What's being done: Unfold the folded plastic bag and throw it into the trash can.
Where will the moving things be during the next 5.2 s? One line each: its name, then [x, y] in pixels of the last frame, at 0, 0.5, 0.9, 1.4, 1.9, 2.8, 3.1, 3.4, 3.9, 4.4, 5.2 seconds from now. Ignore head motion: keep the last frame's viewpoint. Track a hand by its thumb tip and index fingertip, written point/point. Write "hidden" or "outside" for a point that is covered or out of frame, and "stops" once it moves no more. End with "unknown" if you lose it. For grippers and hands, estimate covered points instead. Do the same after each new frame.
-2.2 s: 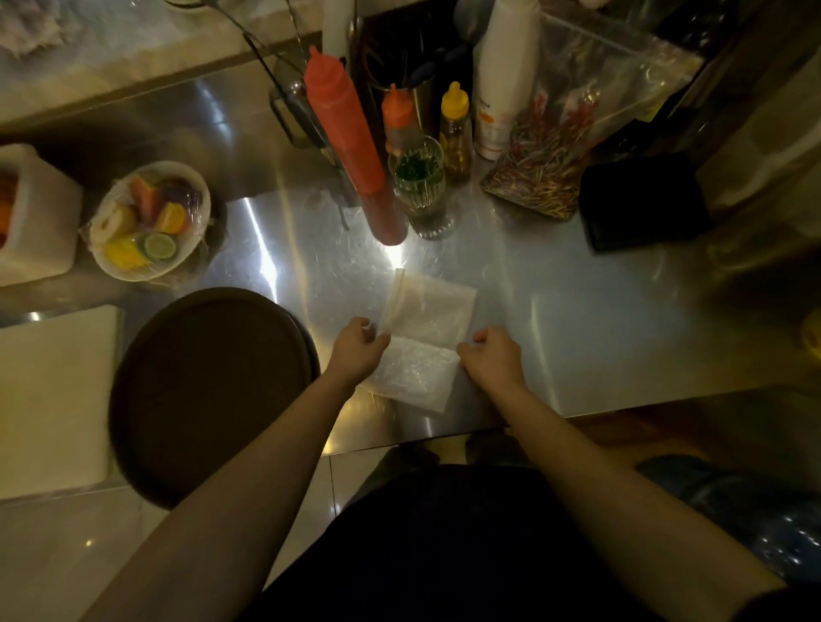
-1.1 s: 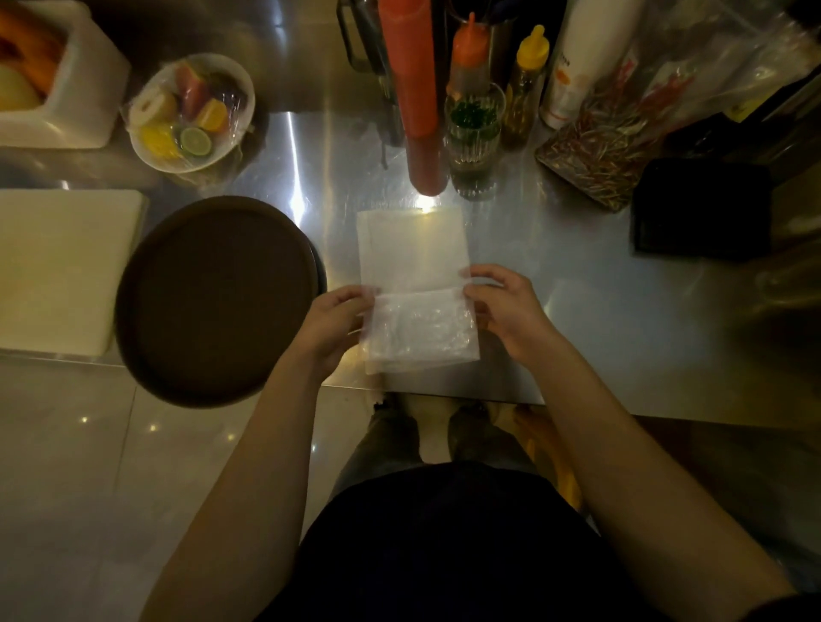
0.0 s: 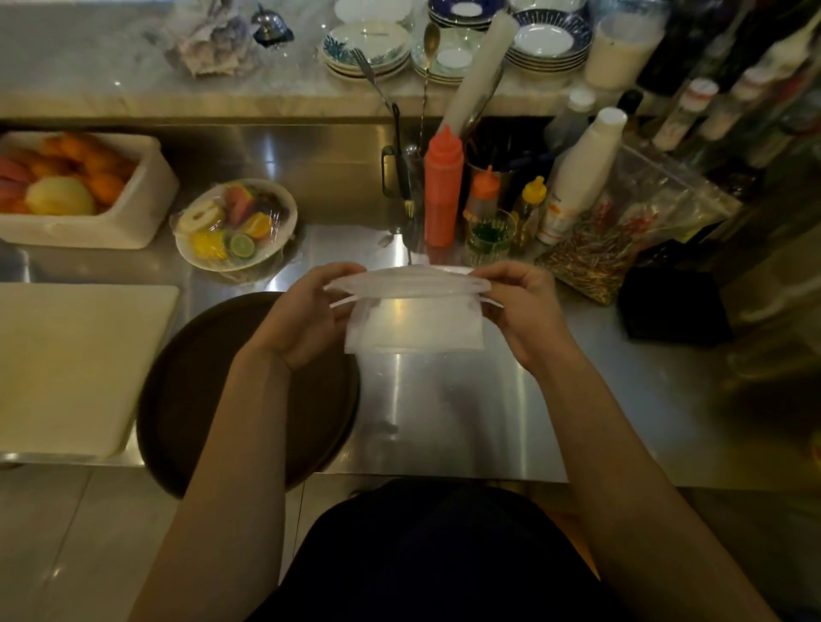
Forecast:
translucent plastic bag: [414, 305] [418, 291] [418, 275] [410, 244] [414, 273] [397, 285] [349, 303] [284, 329] [173, 452] outside outside
left hand: [346, 266]/[366, 273] [385, 297]/[385, 270] [380, 279]/[383, 257] [382, 270]/[379, 244] [382, 278]/[381, 253] [340, 288]/[346, 276] [265, 325]/[275, 311] [165, 381]/[161, 358] [45, 580]/[15, 566] outside unknown
right hand: [474, 290]/[467, 279] [488, 236]/[476, 220] [451, 273]/[454, 245] [439, 261]/[445, 230] [435, 270]/[428, 238] [407, 281]/[406, 260] [336, 297]/[330, 278] [231, 336]/[223, 317] [113, 476]/[90, 457] outside unknown

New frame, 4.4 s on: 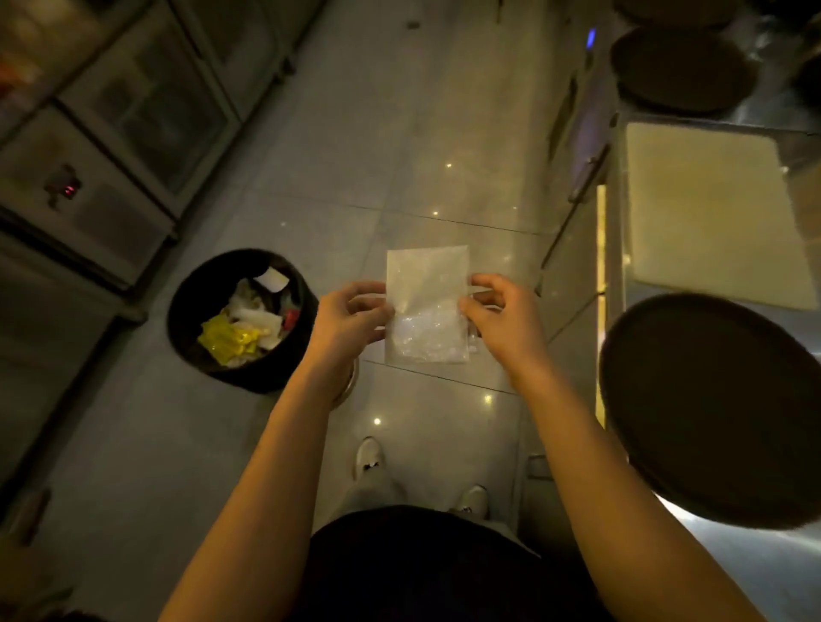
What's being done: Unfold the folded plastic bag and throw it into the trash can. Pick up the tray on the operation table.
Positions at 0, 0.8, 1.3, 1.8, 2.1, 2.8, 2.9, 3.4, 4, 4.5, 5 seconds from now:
translucent plastic bag: [427, 304] [237, 301] [221, 280] [263, 324] [263, 324] [263, 324] [263, 324] hidden hidden hidden hidden
round brown tray: [718, 408] [718, 408] [718, 408] [718, 408] [718, 408] [718, 408] [718, 408] [718, 408] [718, 408] [701, 392] [696, 396]
left hand: [386, 312]/[385, 293] [128, 302]/[125, 288] [135, 255]/[127, 252] [130, 240]/[124, 246] [102, 236]/[103, 239] [184, 192]/[195, 187] [232, 187]/[243, 181] [582, 287]/[590, 270] [677, 322]/[690, 294] [679, 322]/[693, 292] [667, 333]/[680, 295]
right hand: [455, 296]/[455, 277] [173, 263]/[174, 248] [177, 221]/[178, 212] [175, 216]/[192, 204] [154, 217]/[172, 203] [235, 199]/[253, 172] [283, 202]/[305, 174] [636, 334]/[687, 314] [738, 454]/[804, 480] [727, 472]/[806, 522] [716, 470]/[766, 513]

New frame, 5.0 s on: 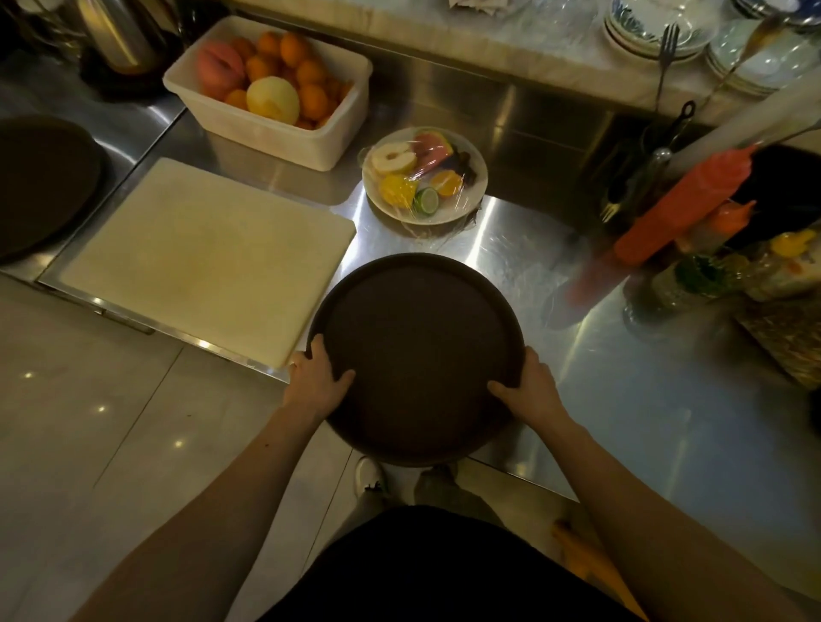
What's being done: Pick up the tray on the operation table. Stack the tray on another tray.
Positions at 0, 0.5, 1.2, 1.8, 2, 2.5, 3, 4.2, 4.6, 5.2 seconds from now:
round brown tray: [417, 358] [421, 362] [330, 338] [70, 395] [22, 410] outside outside [32, 206] stops
left hand: [355, 370]/[316, 336] [358, 355]/[307, 346] [223, 366]/[147, 372] outside outside outside outside outside outside outside
right hand: [485, 385]/[517, 354] [495, 352]/[530, 338] [395, 304]/[427, 272] [71, 348]/[121, 295] [11, 355]/[62, 299] outside/[28, 230] outside/[24, 190] [47, 178]/[97, 174] [54, 182]/[99, 178] [57, 187]/[101, 180]

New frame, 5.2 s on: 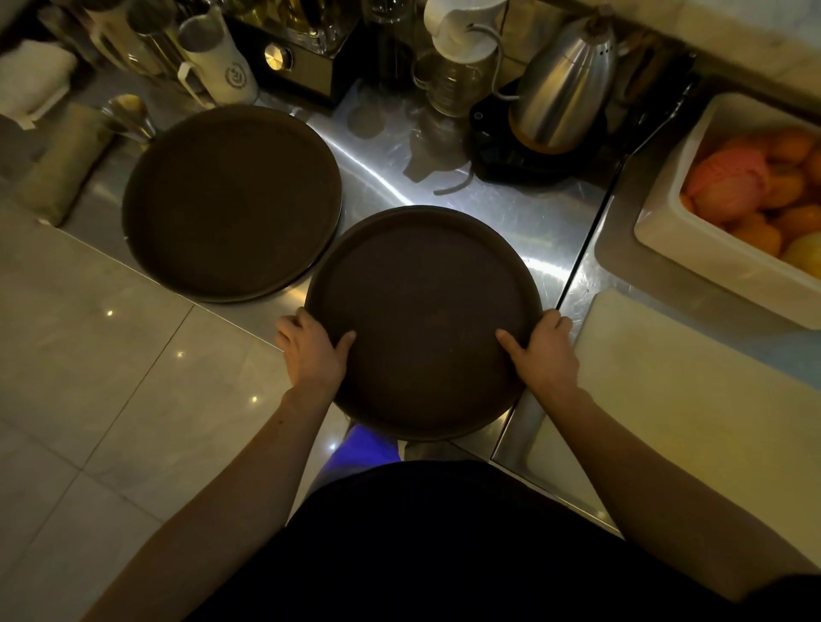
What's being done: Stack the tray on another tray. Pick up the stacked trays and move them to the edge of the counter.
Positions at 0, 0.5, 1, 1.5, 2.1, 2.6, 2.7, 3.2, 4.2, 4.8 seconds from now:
left hand: [350, 335]/[306, 313] [314, 350]/[302, 322] [319, 358]/[304, 333] [319, 352]/[304, 329] [329, 339]/[306, 323] [308, 341]/[284, 318] [283, 343]/[262, 319] [103, 367]/[92, 339] [148, 231]/[111, 208] [156, 218]/[113, 176]
right hand: [499, 331]/[539, 319] [505, 338]/[537, 320] [524, 326]/[537, 323] [529, 322]/[538, 319] [524, 323]/[539, 308] [459, 313]/[474, 286] [423, 313]/[441, 281] [205, 323]/[223, 286] [292, 212]/[324, 173] [270, 214]/[321, 178]

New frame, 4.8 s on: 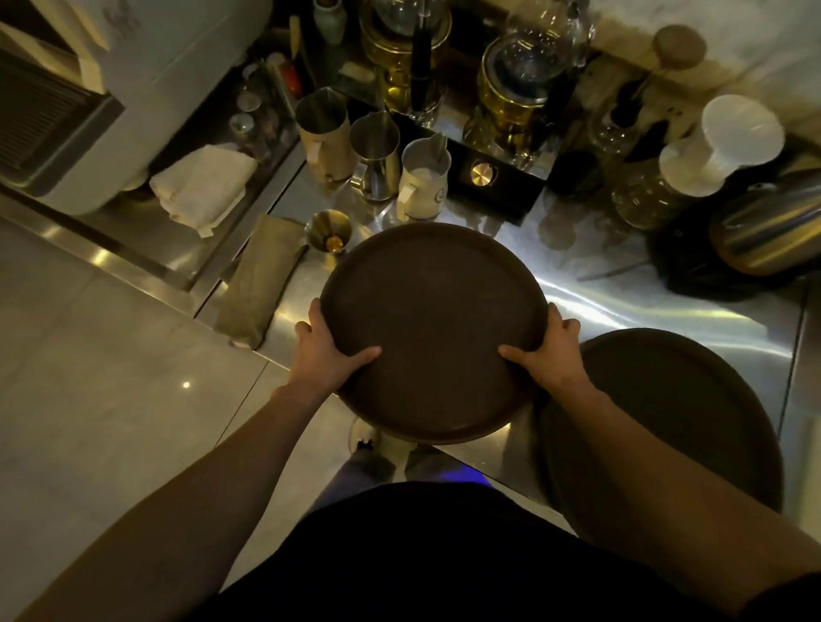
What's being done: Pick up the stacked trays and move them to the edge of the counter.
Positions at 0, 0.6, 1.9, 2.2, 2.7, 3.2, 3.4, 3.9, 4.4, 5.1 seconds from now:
round brown tray: [434, 332] [436, 356] [680, 510] [665, 479] [639, 468] [652, 463] [650, 462] [656, 457] [649, 454] [642, 450]
left hand: [381, 350]/[323, 299] [374, 359]/[335, 294] [618, 497]/[572, 414] [602, 461]/[557, 390] [591, 449]/[548, 388] [603, 448]/[561, 392] [598, 443]/[557, 391] [628, 428]/[607, 370] [600, 424]/[558, 363] [592, 425]/[540, 386]
right hand: [499, 345]/[543, 303] [508, 381]/[576, 351] [779, 590]/outside [752, 553]/outside [714, 531]/[779, 530] [726, 520]/[786, 522] [727, 515]/[785, 514] [727, 510]/[784, 503] [735, 508]/[792, 496] [730, 504]/[757, 505]

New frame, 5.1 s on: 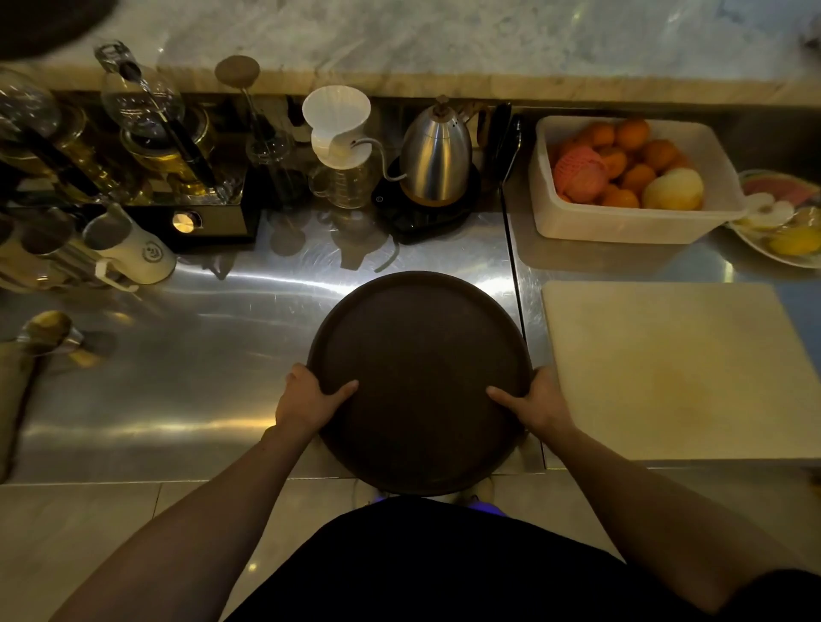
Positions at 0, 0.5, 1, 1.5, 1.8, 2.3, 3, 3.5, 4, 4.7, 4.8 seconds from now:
round brown tray: [419, 382] [412, 373] [363, 349] [263, 271] [166, 175] outside outside outside outside outside outside
left hand: [356, 384]/[311, 374] [339, 368]/[299, 359] [264, 339]/[214, 323] [67, 256]/outside outside outside outside outside outside outside outside
right hand: [488, 389]/[523, 378] [500, 367]/[518, 363] [480, 337]/[503, 325] [421, 212]/[450, 182] [337, 86]/[365, 60] outside outside outside outside outside outside

